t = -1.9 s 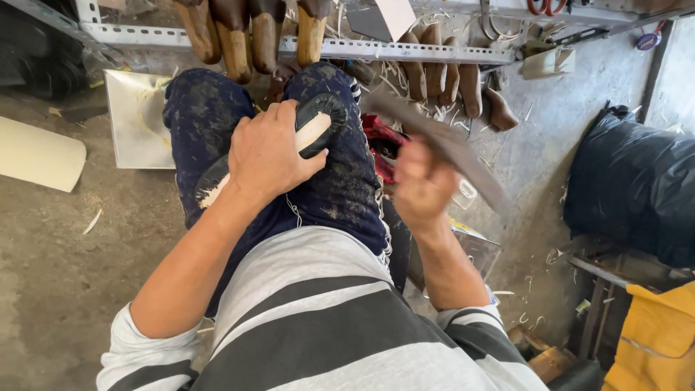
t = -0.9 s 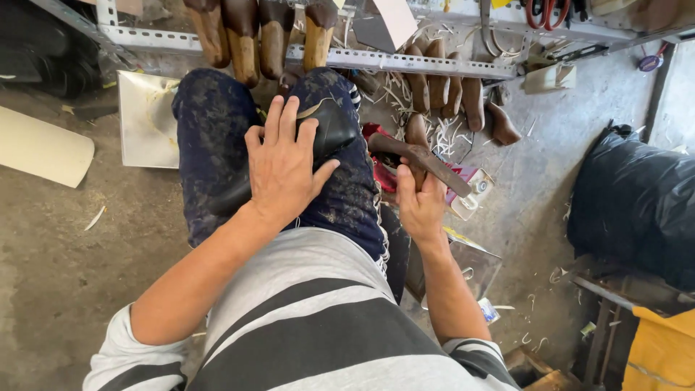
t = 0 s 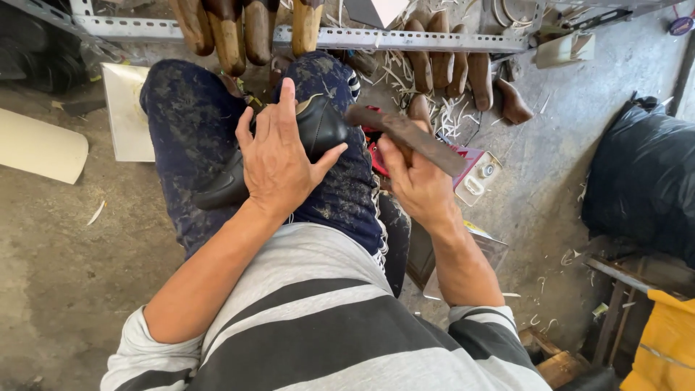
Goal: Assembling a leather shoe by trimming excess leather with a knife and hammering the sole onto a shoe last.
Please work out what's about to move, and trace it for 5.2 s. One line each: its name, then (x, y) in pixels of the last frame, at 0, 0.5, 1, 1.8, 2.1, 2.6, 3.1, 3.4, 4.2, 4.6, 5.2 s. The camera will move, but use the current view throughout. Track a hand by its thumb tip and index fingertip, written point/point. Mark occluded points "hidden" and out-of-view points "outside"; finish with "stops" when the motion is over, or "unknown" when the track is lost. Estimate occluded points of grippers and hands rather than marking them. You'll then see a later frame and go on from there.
black leather strap shoe on a last: (285, 152) (311, 132) (317, 127) (317, 125) (295, 122) (239, 159) (226, 155) (227, 149) (224, 140) (216, 145) (213, 148)
cobbler's hammer with wooden handle: (408, 139) (417, 99) (426, 115) (424, 108) (421, 110) (365, 143) (321, 177) (296, 174) (284, 146) (333, 134) (305, 133)
left hand: (347, 140)/(286, 85) (354, 141)/(316, 83) (354, 138)/(316, 80) (349, 139)/(303, 71) (321, 141)/(291, 68) (275, 171)/(249, 130) (264, 167)/(237, 125) (261, 164)/(237, 122) (259, 158)/(235, 112) (249, 162)/(224, 116) (244, 160)/(217, 113)
right hand: (386, 141)/(388, 119) (398, 108)/(376, 102) (404, 120)/(407, 157) (402, 113)/(401, 154) (407, 119)/(401, 134) (338, 153)/(347, 194) (294, 183)/(302, 165) (279, 181)/(295, 171) (264, 161)/(280, 147) (304, 156)/(312, 144) (274, 150)/(298, 128)

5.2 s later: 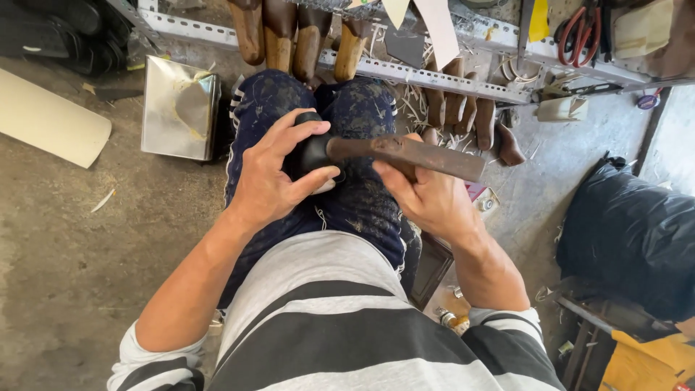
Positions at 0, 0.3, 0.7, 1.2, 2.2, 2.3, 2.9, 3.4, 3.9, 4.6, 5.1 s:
black leather strap shoe on a last: (313, 155) (314, 157) (306, 153) (301, 153) (275, 155) (301, 163) (318, 152) (294, 147) (274, 137) (279, 133) (360, 151)
cobbler's hammer with wooden handle: (400, 153) (410, 133) (392, 159) (395, 168) (386, 166) (410, 159) (411, 155) (341, 135) (286, 150) (313, 170) (465, 141)
left hand: (336, 169)/(325, 125) (331, 172)/(320, 126) (326, 170)/(314, 124) (322, 171)/(308, 126) (235, 169)/(214, 116) (244, 160)/(220, 113) (311, 155)/(265, 123) (300, 155)/(255, 122) (298, 145)/(256, 120) (295, 145)/(253, 116) (373, 181)/(376, 116)
right hand: (375, 165)/(388, 148) (380, 152)/(380, 147) (365, 167)/(376, 162) (375, 175)/(375, 214) (355, 174)/(361, 205) (384, 165)/(379, 198) (400, 168)/(378, 173) (312, 143)/(316, 152) (267, 154)/(267, 147) (305, 174)/(318, 162) (441, 157)/(449, 145)

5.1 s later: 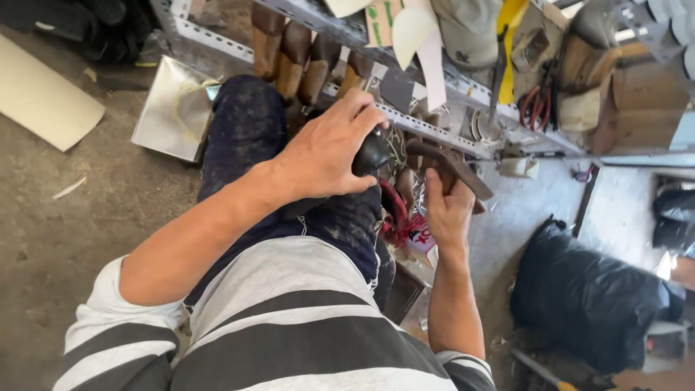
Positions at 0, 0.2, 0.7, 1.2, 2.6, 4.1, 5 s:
black leather strap shoe on a last: (364, 154) (369, 157) (375, 180) (384, 176) (345, 177) (305, 165) (310, 160)
cobbler's hammer with wooden handle: (447, 165) (439, 191) (477, 203) (441, 191) (406, 205) (397, 184) (362, 145)
left hand: (370, 184)/(382, 125) (385, 190)/(386, 132) (408, 191)/(409, 127) (405, 193)/(409, 134) (342, 209)/(320, 129) (293, 144)/(311, 128) (310, 111)/(323, 90)
right hand: (427, 176)/(433, 168) (429, 195)/(425, 199) (466, 208)/(456, 213) (430, 195)/(428, 183) (393, 213)/(390, 202) (380, 186)/(376, 216) (348, 158)/(347, 143)

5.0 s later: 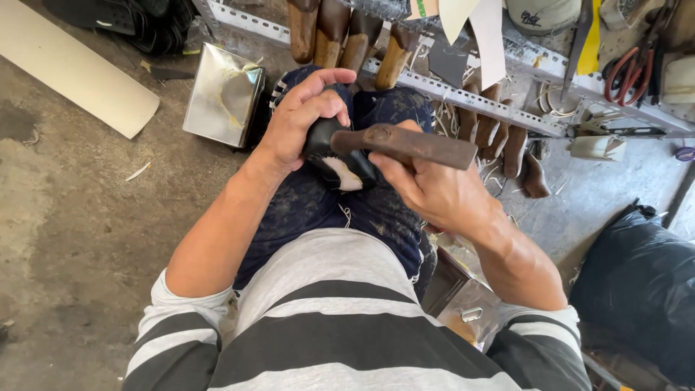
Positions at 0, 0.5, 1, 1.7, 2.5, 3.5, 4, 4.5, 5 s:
black leather strap shoe on a last: (339, 157) (336, 165) (328, 157) (323, 154) (299, 170) (357, 144) (359, 145) (366, 151) (325, 182)
cobbler's hammer with wooden handle: (395, 142) (362, 135) (384, 143) (407, 159) (431, 161) (423, 201) (462, 161) (398, 227) (398, 227)
left hand: (338, 104)/(354, 77) (340, 106)/(359, 78) (327, 107)/(347, 73) (314, 109)/(334, 70) (261, 168)/(260, 116) (321, 182)/(299, 146) (329, 184)/(307, 147) (325, 188)/(301, 141) (261, 140)/(291, 113)
right hand: (378, 159)/(378, 139) (355, 151)/(370, 139) (364, 160)/(368, 145) (385, 167)/(387, 163) (418, 167)/(413, 189) (409, 208)/(410, 206) (440, 156)/(444, 164) (458, 179)/(451, 182) (409, 197)/(402, 194)

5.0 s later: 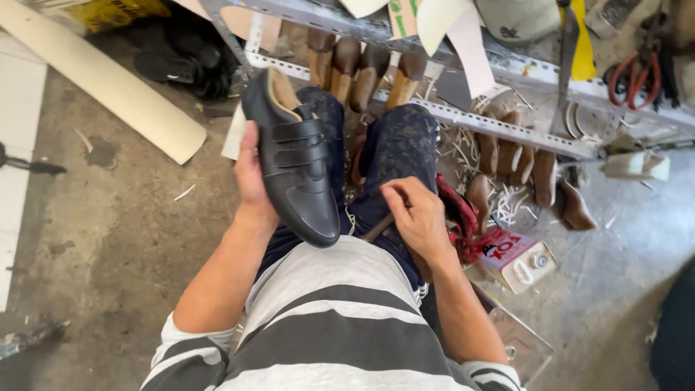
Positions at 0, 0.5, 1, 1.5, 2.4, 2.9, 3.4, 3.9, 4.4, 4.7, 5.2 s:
black leather strap shoe on a last: (293, 157) (275, 160) (258, 150) (252, 138) (350, 110) outside outside outside outside outside outside
left hand: (252, 132)/(282, 114) (238, 138)/(275, 121) (227, 144)/(259, 125) (251, 130)/(251, 109) (323, 203)/(299, 157) (312, 188)/(311, 165) (309, 183)/(309, 163) (305, 184)/(306, 161) outside outside outside
right hand: (386, 188)/(381, 187) (382, 197)/(384, 198) (381, 193)/(384, 194) (380, 191)/(376, 191) (400, 124)/(365, 125) outside outside outside outside outside outside

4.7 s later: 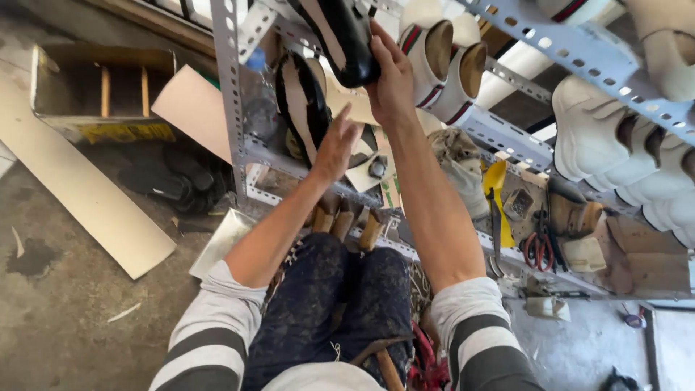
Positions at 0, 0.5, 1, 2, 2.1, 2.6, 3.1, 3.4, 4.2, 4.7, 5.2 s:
black leather strap shoe on a last: (302, 109) (294, 89) (309, 102) (320, 132) stops
black leather strap shoe on a last: (339, 38) (374, 174) (334, 328) stops
dark wristwatch: (377, 167) (377, 167) (377, 167) (395, 214) (389, 229) (386, 276) (393, 283) (393, 278) (373, 285) (368, 277) (373, 146)
left hand: (357, 127)/(351, 101) (340, 164)/(345, 146) (331, 165)/(334, 140) (392, 230)/(389, 195) (395, 246)/(390, 213) (400, 293)/(390, 286) (409, 292)/(401, 282) (391, 275)/(389, 278) (388, 253)/(374, 271) (380, 249)/(366, 263) (309, 207)/(323, 212)
right hand: (374, 40)/(369, 19) (437, 199)/(428, 173) (390, 223)/(385, 214) (374, 210)/(366, 209) (374, 226)/(365, 225) (380, 268)/(369, 261) (385, 275)/(372, 264) (413, 277)/(393, 266) (393, 287)/(375, 287) (382, 277)/(368, 277) (380, 150)/(373, 154)

